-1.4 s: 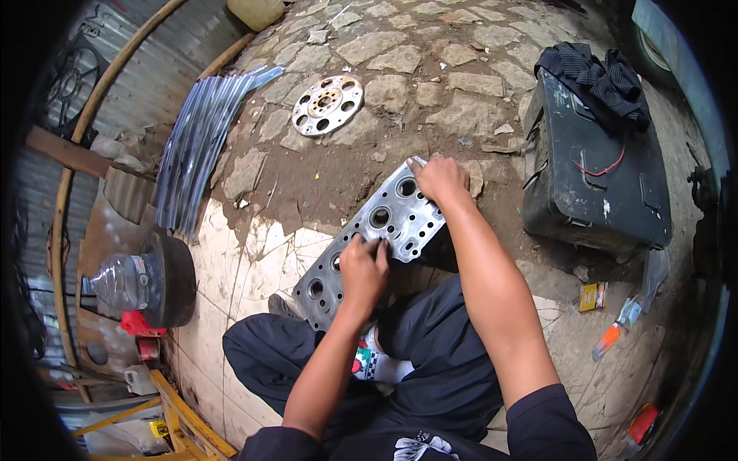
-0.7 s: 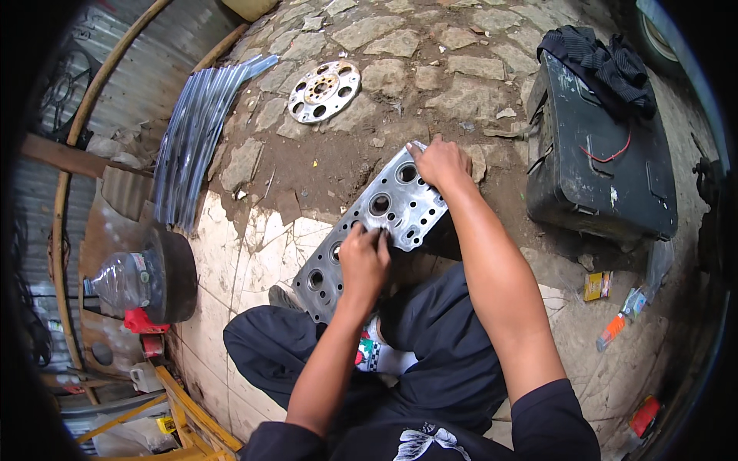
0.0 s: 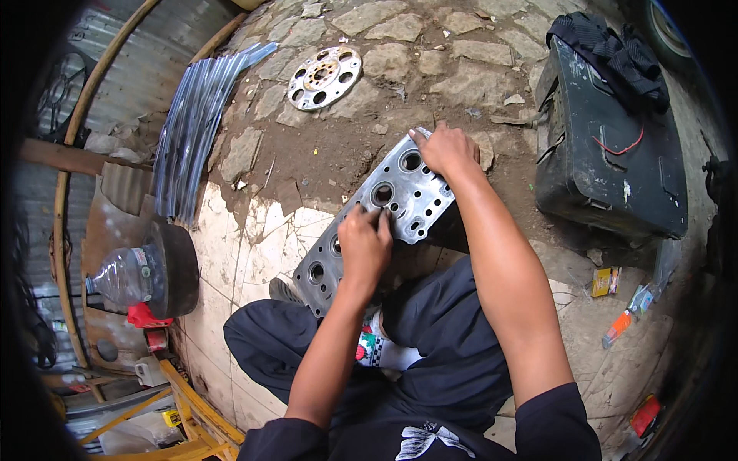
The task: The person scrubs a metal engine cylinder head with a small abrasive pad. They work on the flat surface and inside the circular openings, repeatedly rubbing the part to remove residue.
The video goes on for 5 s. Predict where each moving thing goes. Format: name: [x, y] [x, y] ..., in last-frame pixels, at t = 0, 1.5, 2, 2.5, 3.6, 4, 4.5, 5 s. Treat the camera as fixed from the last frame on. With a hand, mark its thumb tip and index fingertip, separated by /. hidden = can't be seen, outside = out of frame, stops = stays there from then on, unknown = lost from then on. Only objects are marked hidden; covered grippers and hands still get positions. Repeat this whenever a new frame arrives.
small dark brown abrasive pad: [376, 217] [379, 203] [372, 212] [383, 229] [372, 214] [375, 192] [350, 250] [359, 238]
left hand: [385, 213]/[378, 210] [389, 203]/[383, 201] [380, 209]/[375, 209] [391, 224]/[386, 219] [377, 210]/[372, 207] [379, 190]/[373, 186] [319, 245]/[322, 235] [361, 253]/[349, 237]
right hand: [411, 132]/[443, 129] [409, 134]/[445, 109] [405, 135]/[441, 112] [411, 134]/[446, 112] [402, 134]/[438, 113] [406, 133]/[443, 110] [403, 154]/[432, 123] [367, 239]/[363, 223]

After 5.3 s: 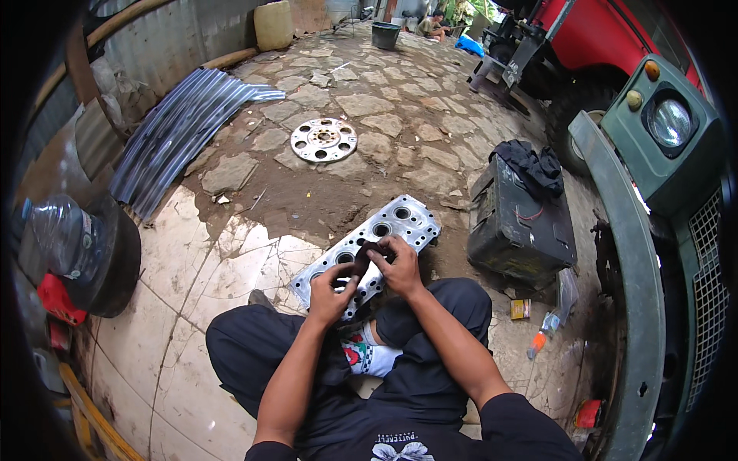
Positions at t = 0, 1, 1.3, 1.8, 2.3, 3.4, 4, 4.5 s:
small dark brown abrasive pad: [362, 259] [390, 244] [392, 244] [395, 255] [394, 236] [406, 254] [404, 240] [404, 243]
left hand: [354, 277]/[351, 266] [348, 250]/[345, 247] [357, 252]/[346, 243] [355, 251]/[339, 241] [365, 250]/[346, 240] stops
right hand: [369, 251]/[376, 246] [390, 246]/[385, 238] [393, 248]/[388, 242] [398, 256]/[391, 251] [393, 239]/[392, 231] [392, 247]/[405, 238] stops

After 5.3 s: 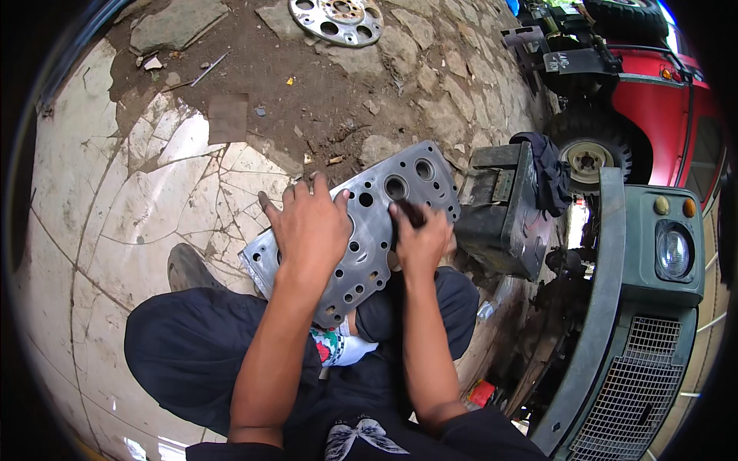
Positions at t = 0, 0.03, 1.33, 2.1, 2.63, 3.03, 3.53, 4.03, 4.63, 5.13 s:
small dark brown abrasive pad: [409, 213] [411, 202] [406, 191] [384, 208] [373, 183] [365, 256] [341, 261] [375, 255] [340, 245] [354, 253]
left hand: [340, 196]/[314, 177] [342, 198]/[316, 179] [343, 196]/[318, 178] [332, 200]/[309, 166] [340, 217]/[322, 184] [320, 254]/[324, 218] [330, 273]/[325, 251] [364, 266]/[360, 235] [349, 263]/[340, 227] [343, 260]/[336, 222]
right hand: [392, 203]/[413, 204] [393, 201]/[413, 202] [389, 193]/[405, 190] [367, 205]/[383, 202] [359, 187]/[370, 183] [350, 258]/[360, 247] [346, 273]/[348, 250] [383, 276]/[392, 240] [354, 262]/[350, 246] [370, 254]/[367, 238]

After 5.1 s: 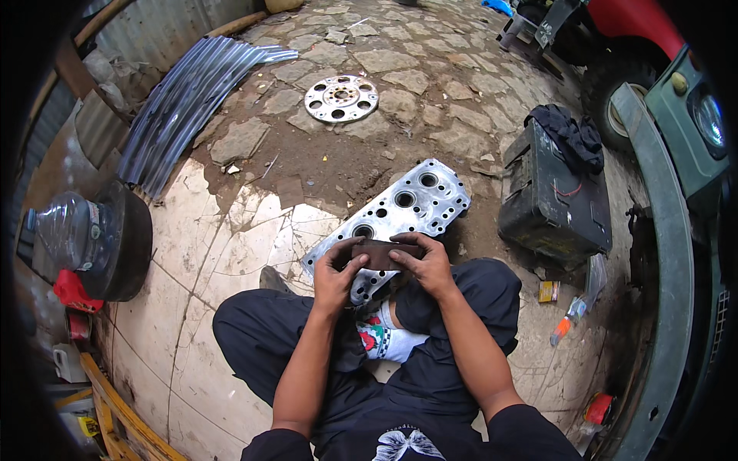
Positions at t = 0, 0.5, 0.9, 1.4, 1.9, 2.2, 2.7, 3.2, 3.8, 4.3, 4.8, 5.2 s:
small dark brown abrasive pad: [379, 255] [378, 262] [379, 257] [377, 265] [396, 248] [415, 239] [412, 222] [418, 219] [423, 215] [425, 216] [421, 225] [414, 227]
left hand: [368, 259]/[362, 235] [365, 256]/[359, 258] [363, 255]/[359, 253] [364, 261]/[358, 248] [390, 259]/[381, 244] [408, 248]/[402, 235] [373, 216]/[361, 209] [378, 219]/[363, 212] [367, 216]/[355, 224] [382, 216]/[365, 217] [370, 207]/[363, 213] [362, 202]/[359, 206]
right hand: [391, 253]/[390, 243] [392, 254]/[391, 244] [394, 248]/[391, 236] [382, 269]/[379, 256] [389, 251]/[397, 232] [409, 235]/[412, 228] [412, 224]/[411, 220] [416, 219]/[420, 216] [420, 215]/[421, 209] [421, 218]/[423, 211] [411, 220]/[421, 214] [407, 217]/[417, 211]

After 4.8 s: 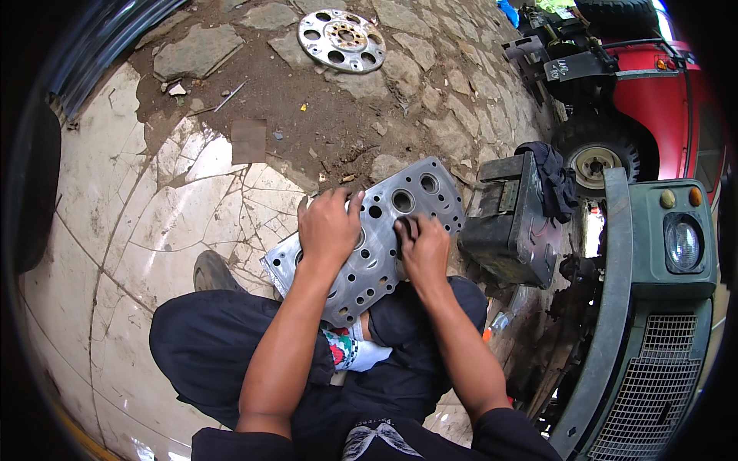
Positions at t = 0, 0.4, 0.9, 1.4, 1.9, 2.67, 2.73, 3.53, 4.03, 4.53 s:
small dark brown abrasive pad: [407, 228] [399, 228] [402, 202] [395, 234] [410, 208] [407, 230] [408, 222] [397, 208] [397, 202] [414, 181]
left hand: [360, 194]/[343, 195] [350, 186]/[340, 185] [355, 203]/[338, 198] [357, 201]/[334, 206] [349, 203]/[339, 202] [352, 211]/[342, 203] [351, 209]/[343, 203] [353, 208]/[338, 210] [356, 207]/[340, 214] [356, 207]/[342, 215]
right hand: [398, 220]/[410, 215] [395, 215]/[406, 211] [390, 204]/[400, 201] [388, 221]/[397, 218] [397, 209]/[407, 205] [396, 225]/[407, 220] [397, 217]/[407, 212] [388, 198]/[399, 193] [392, 194]/[403, 186] [398, 183]/[411, 179]

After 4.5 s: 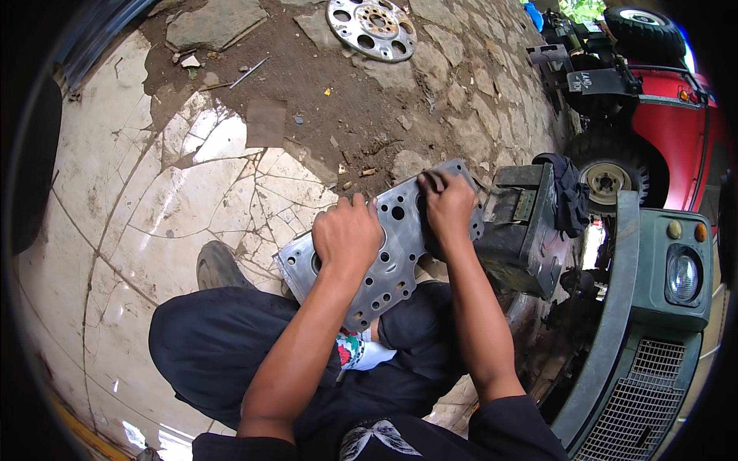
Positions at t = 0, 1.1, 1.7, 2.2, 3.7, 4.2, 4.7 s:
small dark brown abrasive pad: [434, 181] [421, 173] [421, 176] [429, 177] [421, 180] [419, 173] [425, 205]
left hand: [372, 204]/[356, 210] [371, 206]/[355, 210] [370, 206]/[355, 212] [385, 208]/[368, 188] [367, 206]/[355, 211] stops
right hand: [417, 182]/[430, 179] [408, 176]/[420, 170] [408, 174]/[419, 169] [414, 174]/[425, 169] [405, 181]/[415, 176] [405, 179]/[420, 174] [407, 193]/[416, 189]

